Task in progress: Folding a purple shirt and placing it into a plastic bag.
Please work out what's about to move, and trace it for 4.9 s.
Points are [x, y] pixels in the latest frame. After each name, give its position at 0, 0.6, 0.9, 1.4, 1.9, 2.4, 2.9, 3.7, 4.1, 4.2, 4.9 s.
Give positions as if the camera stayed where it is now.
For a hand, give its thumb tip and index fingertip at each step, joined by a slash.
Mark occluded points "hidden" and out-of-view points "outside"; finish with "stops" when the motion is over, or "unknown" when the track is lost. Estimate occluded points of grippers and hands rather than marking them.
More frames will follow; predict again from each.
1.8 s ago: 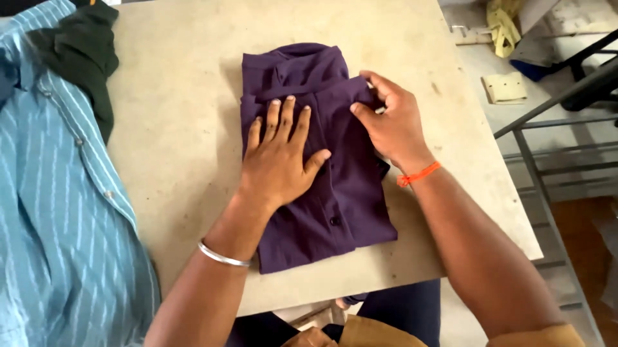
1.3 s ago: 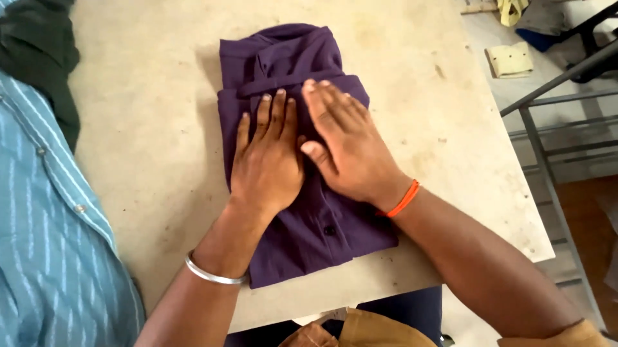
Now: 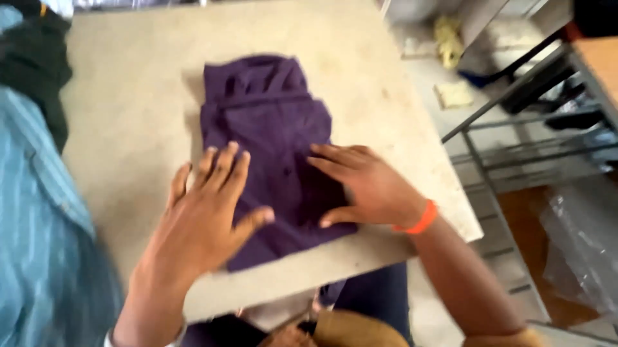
purple shirt: [270, 159] [274, 163] [286, 192] [305, 255] [295, 197] [291, 208] [293, 202] [297, 201] [317, 212] [327, 187] [313, 154]
left hand: [270, 214]/[242, 153] [248, 283]/[250, 260] [248, 320]/[249, 301] outside [225, 154]/[225, 144] [226, 157]/[230, 150] [223, 156]/[226, 148] [213, 142]/[211, 129] [207, 141]/[207, 130] [207, 141]/[207, 130] [213, 132]/[211, 131]
right hand: [325, 234]/[309, 157] [351, 259]/[350, 238] [371, 288]/[371, 278] [419, 318]/[418, 313] [319, 133]/[320, 107] [269, 201]/[256, 157] [295, 231]/[288, 189] [318, 245]/[297, 222] [340, 176]/[308, 124] [346, 140]/[325, 98] [366, 148]/[364, 128]

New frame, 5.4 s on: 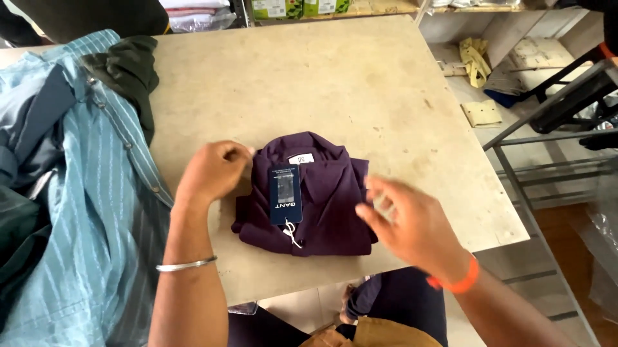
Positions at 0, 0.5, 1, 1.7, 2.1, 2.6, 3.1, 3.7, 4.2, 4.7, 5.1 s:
purple shirt: [307, 198] [316, 193] [320, 170] [325, 174] [326, 173] [327, 170] [325, 163] [321, 169] [319, 167] [317, 173] [317, 173]
left hand: [249, 149]/[244, 153] [271, 186]/[270, 143] [269, 169]/[260, 153] [275, 191]/[272, 196] [278, 162]/[269, 148] [274, 166]/[279, 134] [277, 149]/[286, 133] [293, 169]/[281, 125] [289, 169]/[276, 130] [293, 178]/[272, 146] [304, 223]/[274, 146]
right hand: [357, 214]/[364, 183] [362, 159]/[350, 143] [366, 143]/[353, 121] [366, 145]/[353, 128] [352, 142]/[354, 121] [349, 142]/[349, 130] [356, 130]/[353, 118] [325, 158]/[334, 116] [321, 170]/[323, 121] [322, 172]/[322, 128] [322, 170]/[321, 130]

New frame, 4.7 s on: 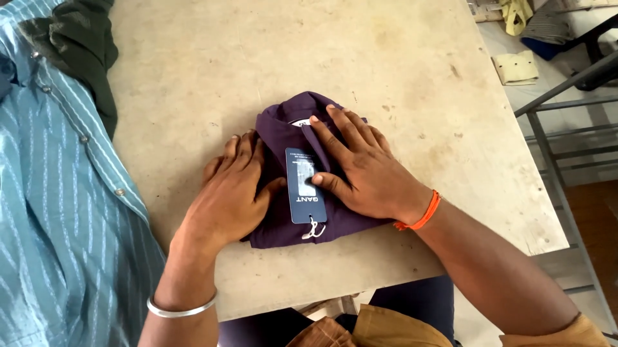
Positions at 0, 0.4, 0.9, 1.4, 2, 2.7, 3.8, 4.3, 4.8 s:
left hand: [279, 179]/[253, 136] [290, 237]/[255, 136] [288, 240]/[255, 138] [298, 243]/[255, 136] [301, 244]/[265, 137] [300, 246]/[265, 136] [236, 312]/[215, 303] [243, 286]/[212, 278] [211, 323]/[208, 310]
right hand: [312, 178]/[314, 118] [313, 176]/[312, 119] [316, 201]/[315, 120] [331, 240]/[324, 117] [330, 242]/[318, 121] [327, 241]/[313, 122] [320, 240]/[311, 127] [323, 243]/[310, 130] [318, 232]/[314, 125]

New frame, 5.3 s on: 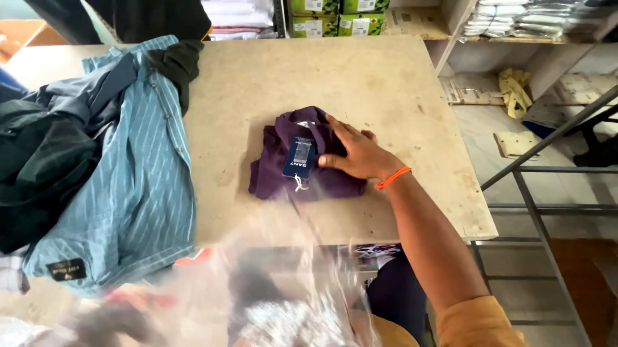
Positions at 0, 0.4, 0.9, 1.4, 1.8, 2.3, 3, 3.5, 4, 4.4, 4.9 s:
purple shirt: [306, 158] [305, 151] [353, 155] [343, 147] [343, 147] [343, 147] [343, 147] [343, 147] [360, 147] [355, 157] [343, 162]
clear plastic bag: [270, 284] [267, 65] [258, 73] [272, 72] [295, 94] [307, 90] [292, 90] [296, 67] [283, 76] [271, 80] [262, 77]
left hand: [89, 305]/[84, 293] [198, 80]/[217, 87] [214, 97]/[225, 101] [207, 106]/[216, 91] [213, 119]/[221, 98] [224, 98]/[220, 89] [303, 164]/[300, 112] [263, 117]/[269, 92] [263, 121]/[269, 92] [267, 119]/[268, 96] [284, 124]/[284, 104]
right hand: [321, 162]/[327, 117] [329, 134]/[340, 97] [402, 154]/[396, 126] [408, 101]/[411, 88] [357, 106]/[362, 84] [355, 107]/[356, 93] [327, 153]/[317, 128] [341, 121]/[345, 119] [278, 147]/[281, 120] [349, 108]/[359, 104] [361, 125]/[368, 134]

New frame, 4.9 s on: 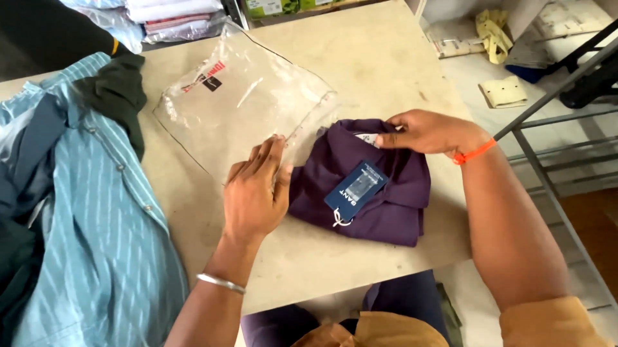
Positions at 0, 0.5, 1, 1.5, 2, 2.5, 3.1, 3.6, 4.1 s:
purple shirt: [359, 184] [358, 185] [349, 193] [348, 175] [339, 167] [351, 166] [340, 163] [338, 176] [330, 172]
clear plastic bag: [243, 108] [255, 102] [260, 104] [272, 100] [260, 97] [255, 102] [246, 102] [245, 109] [248, 114]
left hand: [285, 165]/[279, 137] [284, 160]/[282, 136] [288, 164]/[287, 139] [292, 184]/[292, 154] [270, 172]/[280, 150] [281, 167]/[286, 154] [289, 183]/[297, 167] [286, 181]/[293, 165] [292, 189]/[299, 172]
right hand: [377, 140]/[383, 144] [377, 162]/[367, 142] [367, 172]/[347, 148] [364, 145]/[349, 122] [341, 194]/[345, 151] [319, 197]/[318, 182] [299, 205]/[308, 189] [347, 145]/[363, 144] [334, 147]/[332, 136]

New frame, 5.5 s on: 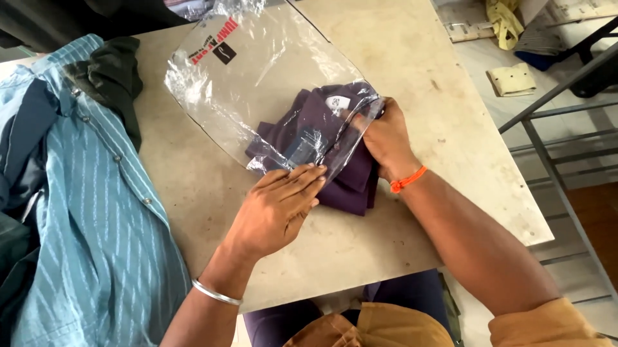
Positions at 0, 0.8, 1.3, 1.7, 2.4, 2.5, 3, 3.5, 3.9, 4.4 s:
purple shirt: [321, 147] [329, 149] [334, 137] [336, 138] [318, 124] [313, 122] [294, 134] [287, 117] [269, 103] [251, 120]
clear plastic bag: [270, 96] [290, 96] [311, 83] [305, 82] [281, 78] [280, 76] [262, 79] [242, 78] [233, 79] [226, 97]
left hand: [315, 202]/[323, 182] [305, 196]/[318, 181] [287, 170]/[268, 139] [275, 173]/[260, 129] [283, 182]/[283, 131] [282, 184]/[280, 130] [280, 186]/[278, 131] [288, 194]/[293, 141] [292, 196]/[294, 139] [286, 186]/[287, 135]
right hand: [347, 110]/[362, 104] [361, 124]/[363, 97] [366, 111]/[382, 101] [375, 131]/[405, 70] [308, 170]/[317, 161] [301, 163]/[309, 156] [297, 164]/[288, 125] [275, 135]/[269, 93] [249, 114]/[252, 70] [293, 131]/[281, 99]

